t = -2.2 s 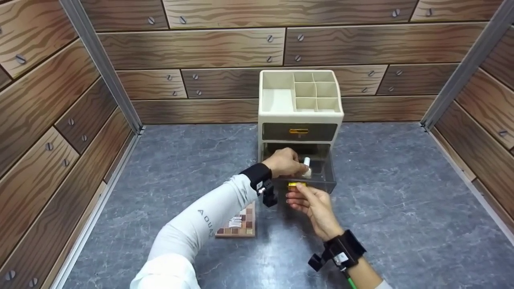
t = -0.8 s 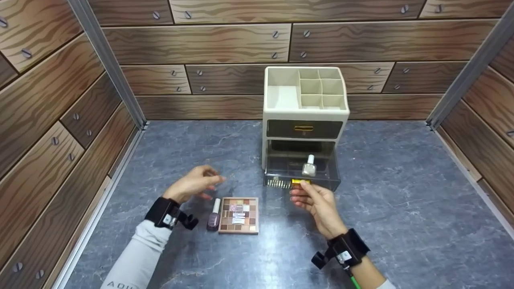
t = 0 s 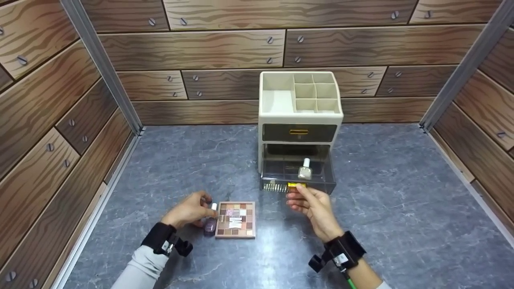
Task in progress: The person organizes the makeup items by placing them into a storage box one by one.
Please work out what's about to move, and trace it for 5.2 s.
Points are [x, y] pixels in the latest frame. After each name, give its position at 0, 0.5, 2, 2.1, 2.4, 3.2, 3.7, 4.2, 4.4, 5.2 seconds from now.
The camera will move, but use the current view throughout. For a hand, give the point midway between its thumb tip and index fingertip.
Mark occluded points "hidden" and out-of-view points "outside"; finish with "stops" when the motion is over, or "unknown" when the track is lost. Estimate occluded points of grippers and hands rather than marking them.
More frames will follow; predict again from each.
purple nail polish bottle: [210, 222] [211, 221] [216, 195] [220, 192] [232, 184] [267, 162] [279, 160] [286, 164] [288, 165] [296, 172]
left hand: [224, 211] [223, 214] [229, 190] [234, 186] [247, 176] [278, 155] [287, 153] [295, 157] [296, 159] [298, 167]

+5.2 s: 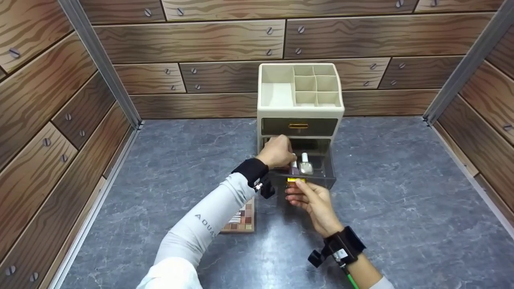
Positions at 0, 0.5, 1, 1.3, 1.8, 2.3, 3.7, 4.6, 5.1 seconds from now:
smoky plastic drawer with gold handle: [298, 170] [298, 170] [298, 170] [298, 170] [298, 170] [297, 171] [297, 159] [297, 150] [296, 146]
left hand: [298, 162] [307, 153] [285, 88] [270, 80] [282, 103] [280, 105] stops
right hand: [301, 187] [301, 186] [300, 186] [300, 186] [301, 186] [299, 186] [299, 171] [299, 156] [297, 148]

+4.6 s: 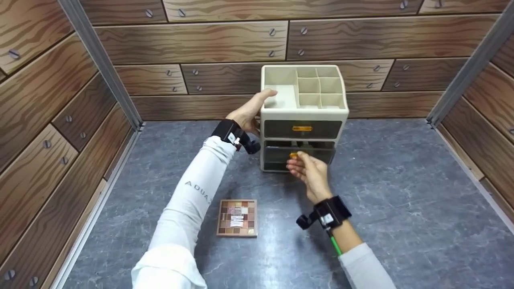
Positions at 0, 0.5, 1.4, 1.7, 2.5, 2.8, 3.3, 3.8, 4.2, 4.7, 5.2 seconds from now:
smoky plastic drawer with gold handle: [279, 166] [279, 166] [294, 164] [295, 165] [295, 178] [296, 186] stops
left hand: [284, 107] [281, 108] [283, 107] [282, 106] [284, 106] [283, 107] [283, 106] [265, 99] [258, 141] [254, 210] [250, 222]
right hand: [302, 159] [300, 151] [296, 166] [296, 168] [296, 190] [297, 201] stops

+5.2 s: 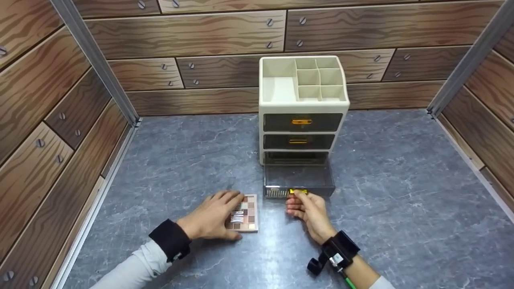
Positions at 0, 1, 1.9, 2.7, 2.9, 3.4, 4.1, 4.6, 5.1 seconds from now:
eyeshadow palette: [240, 214] [247, 192] [278, 173] [296, 170] [298, 170] [300, 173] [297, 173] stops
left hand: [251, 217] [255, 194] [285, 177] [302, 175] [303, 176] [305, 177] [295, 180] [309, 166] [301, 91]

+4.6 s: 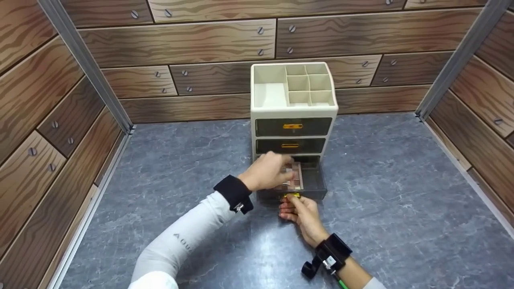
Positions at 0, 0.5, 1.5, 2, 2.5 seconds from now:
smoky plastic drawer with gold handle: [292, 185] [292, 184] [291, 185] [291, 179] [290, 170]
left hand: [301, 169] [291, 97] [275, 106] stops
right hand: [292, 200] [292, 200] [291, 200] [291, 193] [291, 181]

